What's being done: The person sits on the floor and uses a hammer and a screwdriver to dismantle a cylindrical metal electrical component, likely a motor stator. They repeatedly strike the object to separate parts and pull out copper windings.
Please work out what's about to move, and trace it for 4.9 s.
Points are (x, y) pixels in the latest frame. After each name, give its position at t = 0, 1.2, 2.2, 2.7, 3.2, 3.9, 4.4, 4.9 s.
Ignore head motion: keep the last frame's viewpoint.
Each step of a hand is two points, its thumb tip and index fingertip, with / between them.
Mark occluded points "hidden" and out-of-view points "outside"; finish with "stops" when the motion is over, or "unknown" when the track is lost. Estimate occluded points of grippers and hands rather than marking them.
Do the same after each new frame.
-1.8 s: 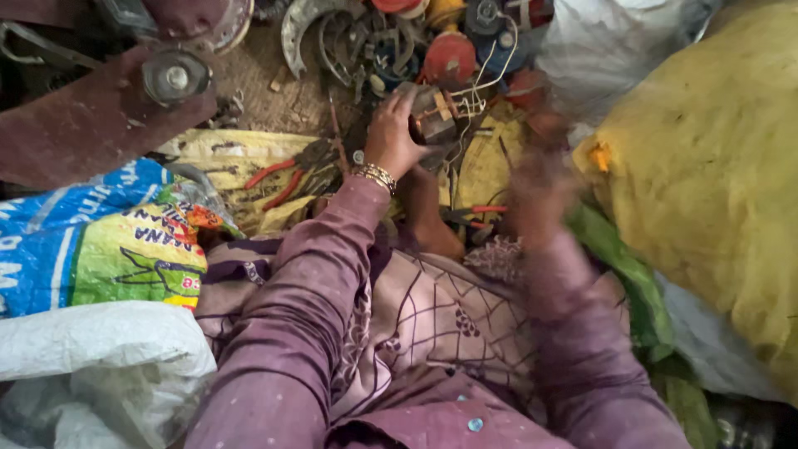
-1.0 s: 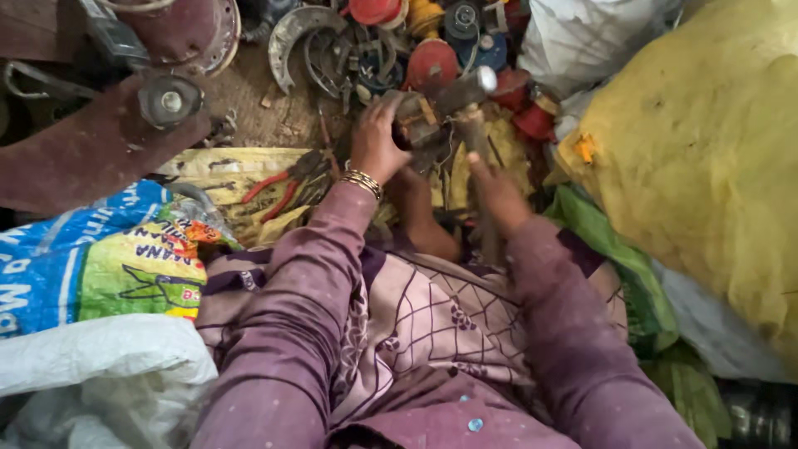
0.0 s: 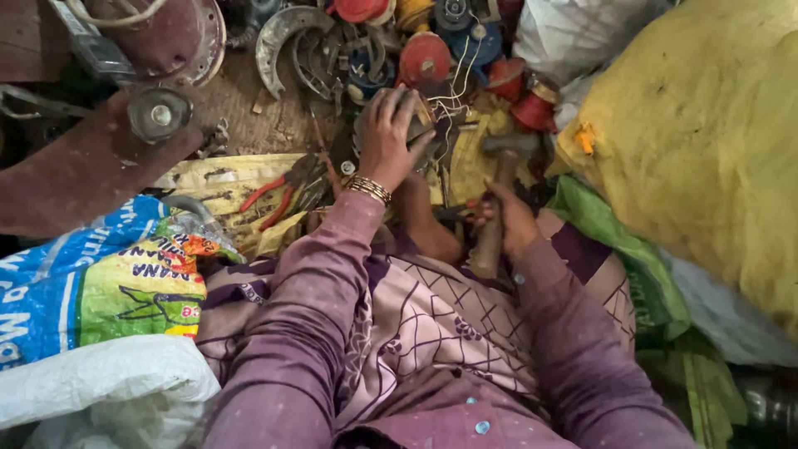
metal motor stator with copper windings: (409, 120) (375, 76) (387, 109) (279, 69) (359, 80) (423, 114) (424, 115) (423, 107)
hammer with wooden handle: (503, 181) (502, 170) (507, 167) (507, 165) (508, 168) (591, 132) (515, 132) (493, 128)
left hand: (432, 132)/(416, 92) (404, 100)/(341, 61) (388, 144)/(372, 72) (295, 79)/(258, 48) (392, 106)/(336, 60) (428, 142)/(402, 83) stops
right hand: (498, 176)/(489, 190) (493, 162)/(497, 183) (501, 160)/(501, 176) (499, 158)/(503, 177) (502, 159)/(504, 173) (558, 165)/(554, 155) (504, 151)/(521, 163) (494, 161)/(505, 154)

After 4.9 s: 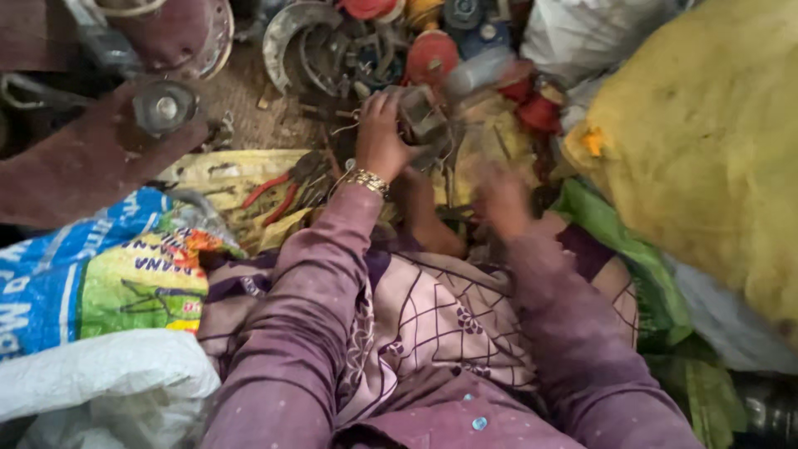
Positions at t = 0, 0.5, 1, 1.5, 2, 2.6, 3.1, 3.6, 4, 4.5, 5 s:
metal motor stator with copper windings: (420, 115) (421, 126) (400, 132) (403, 123) (398, 121) (403, 112) (393, 118) (409, 115) (414, 118) (415, 118) (405, 121)
hammer with wooden handle: (489, 135) (679, 123) (482, 190) (494, 184) (490, 183) (498, 177) (498, 178) (499, 178) (498, 177) (565, 133) (601, 110)
left hand: (424, 150)/(399, 94) (422, 154)/(399, 95) (418, 152)/(393, 100) (399, 121)/(375, 107) (399, 147)/(402, 88) (408, 137)/(394, 85) (385, 102)/(367, 89) (407, 145)/(391, 87) (419, 151)/(394, 83) (422, 150)/(398, 90) (414, 152)/(391, 95)
right hand: (490, 166)/(500, 160) (640, 139)/(610, 141) (472, 195)/(465, 213) (487, 177)/(485, 194) (486, 173)/(482, 190) (492, 171)/(487, 188) (488, 173)/(480, 196) (493, 172)/(486, 189) (489, 173)/(482, 193) (524, 156)/(528, 154) (564, 145)/(553, 156)

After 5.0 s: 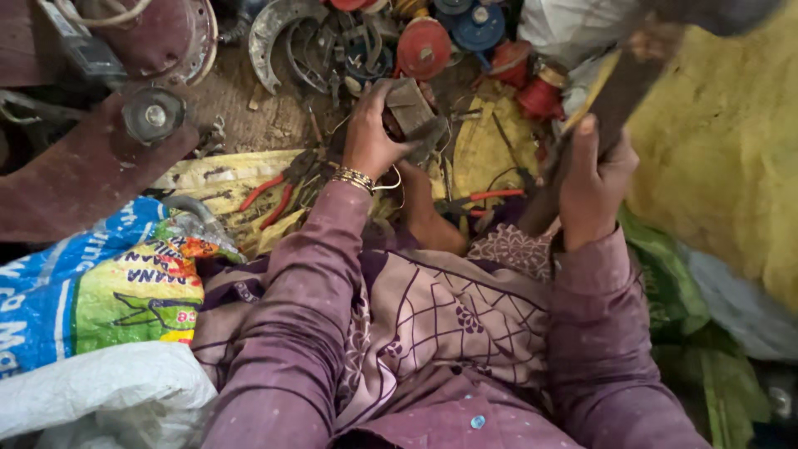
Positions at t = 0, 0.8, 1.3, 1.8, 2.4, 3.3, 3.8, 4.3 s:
metal motor stator with copper windings: (408, 110) (408, 110) (402, 85) (410, 93) (413, 105) (419, 105) (407, 101) (416, 90)
hammer with wooden handle: (620, 97) (484, 130) (686, 142) (682, 191) (702, 170) (487, 141) (460, 145) (520, 148)
left hand: (418, 142)/(392, 83) (396, 132)/(386, 78) (425, 123)/(371, 56) (430, 128)/(390, 58) (426, 130)/(397, 67) (435, 135)/(402, 60) (439, 134)/(402, 64) (432, 125)/(394, 51)
right hand: (578, 136)/(565, 148) (470, 156)/(474, 162) (641, 167)/(601, 169) (558, 211)/(542, 202) (604, 201)/(579, 195) (495, 177)/(487, 201) (474, 181)/(480, 198) (500, 182)/(504, 182)

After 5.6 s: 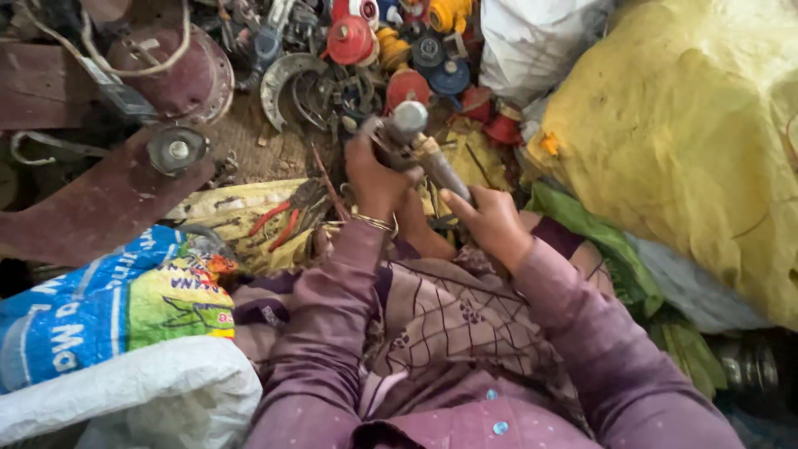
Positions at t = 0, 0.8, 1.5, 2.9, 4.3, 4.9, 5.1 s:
metal motor stator with copper windings: (393, 145) (404, 158) (382, 164) (370, 161) (362, 166) (363, 172) (356, 173)
hammer with wooden handle: (436, 166) (480, 174) (498, 204) (514, 157) (511, 141) (524, 132) (413, 196)
left hand: (420, 163)/(379, 114) (414, 176)/(387, 126) (391, 191)/(372, 133) (379, 188)/(351, 138) (372, 191)/(346, 142) (371, 198)/(346, 148) (362, 184)/(346, 143)
right hand: (453, 193)/(465, 209) (490, 196)/(483, 222) (488, 206)/(473, 226) (498, 192)/(494, 188) (479, 172)/(464, 170) (474, 164)/(464, 181) (420, 205)/(425, 229)

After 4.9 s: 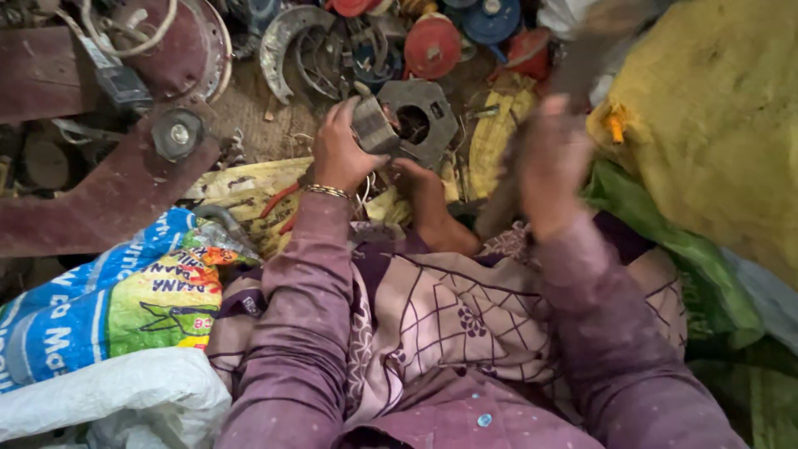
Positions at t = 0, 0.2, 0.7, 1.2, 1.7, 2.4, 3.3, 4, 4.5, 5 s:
metal motor stator with copper windings: (374, 125) (365, 127) (365, 128) (339, 113) (362, 118) (371, 121) (376, 126) (368, 141) (363, 103) (381, 123)
hammer with wooden handle: (574, 81) (431, 155) (443, 125) (613, 119) (541, 153) (645, 169) (504, 199) (486, 210) (488, 204) (495, 202)
left hand: (384, 156)/(354, 97) (373, 140)/(353, 91) (377, 151)/(349, 102) (376, 133)/(314, 83) (389, 134)/(338, 81) (398, 137)/(348, 81) (407, 161)/(368, 91) (364, 132)/(362, 98) (371, 114)/(316, 78) (395, 153)/(355, 97)
right hand: (503, 124)/(490, 143) (438, 167)/(444, 193) (437, 162)/(437, 167) (558, 178)/(537, 179) (531, 203)/(520, 206) (580, 220)/(581, 205) (488, 214)/(516, 224) (473, 215)/(505, 223) (468, 213)/(505, 225) (479, 210)/(502, 213)

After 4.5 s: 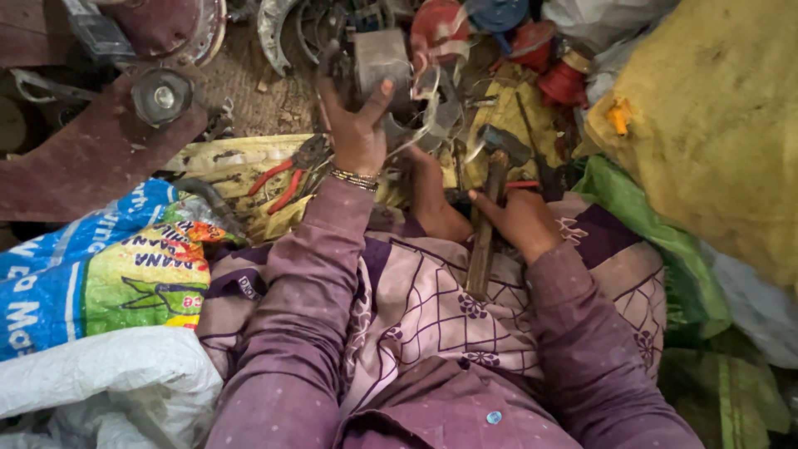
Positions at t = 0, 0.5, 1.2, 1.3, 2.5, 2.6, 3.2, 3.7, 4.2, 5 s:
metal motor stator with copper windings: (383, 71) (393, 98) (393, 97) (394, 96) (398, 93) (395, 88) (404, 85) (371, 68) (393, 79) (398, 82)
hammer with wooden handle: (493, 190) (498, 189) (556, 128) (587, 83) (554, 70) (626, 49) (506, 80) (502, 94) (585, 101) (471, 100)
left hand: (391, 83)/(337, 41) (404, 131)/(369, 68) (409, 123)/(367, 70) (410, 123)/(369, 69) (410, 119)/(374, 63) (410, 121)/(374, 64) (412, 95)/(374, 71) (394, 93)/(343, 44) (411, 108)/(362, 52) (404, 113)/(381, 52)
right hand: (472, 197)/(506, 212) (483, 196)/(503, 201) (525, 169)/(545, 135) (535, 136)/(567, 98) (529, 106)/(542, 98) (555, 96)/(564, 90) (492, 110)/(501, 115) (489, 120)/(498, 108) (510, 125)/(513, 117) (463, 125)/(484, 121)

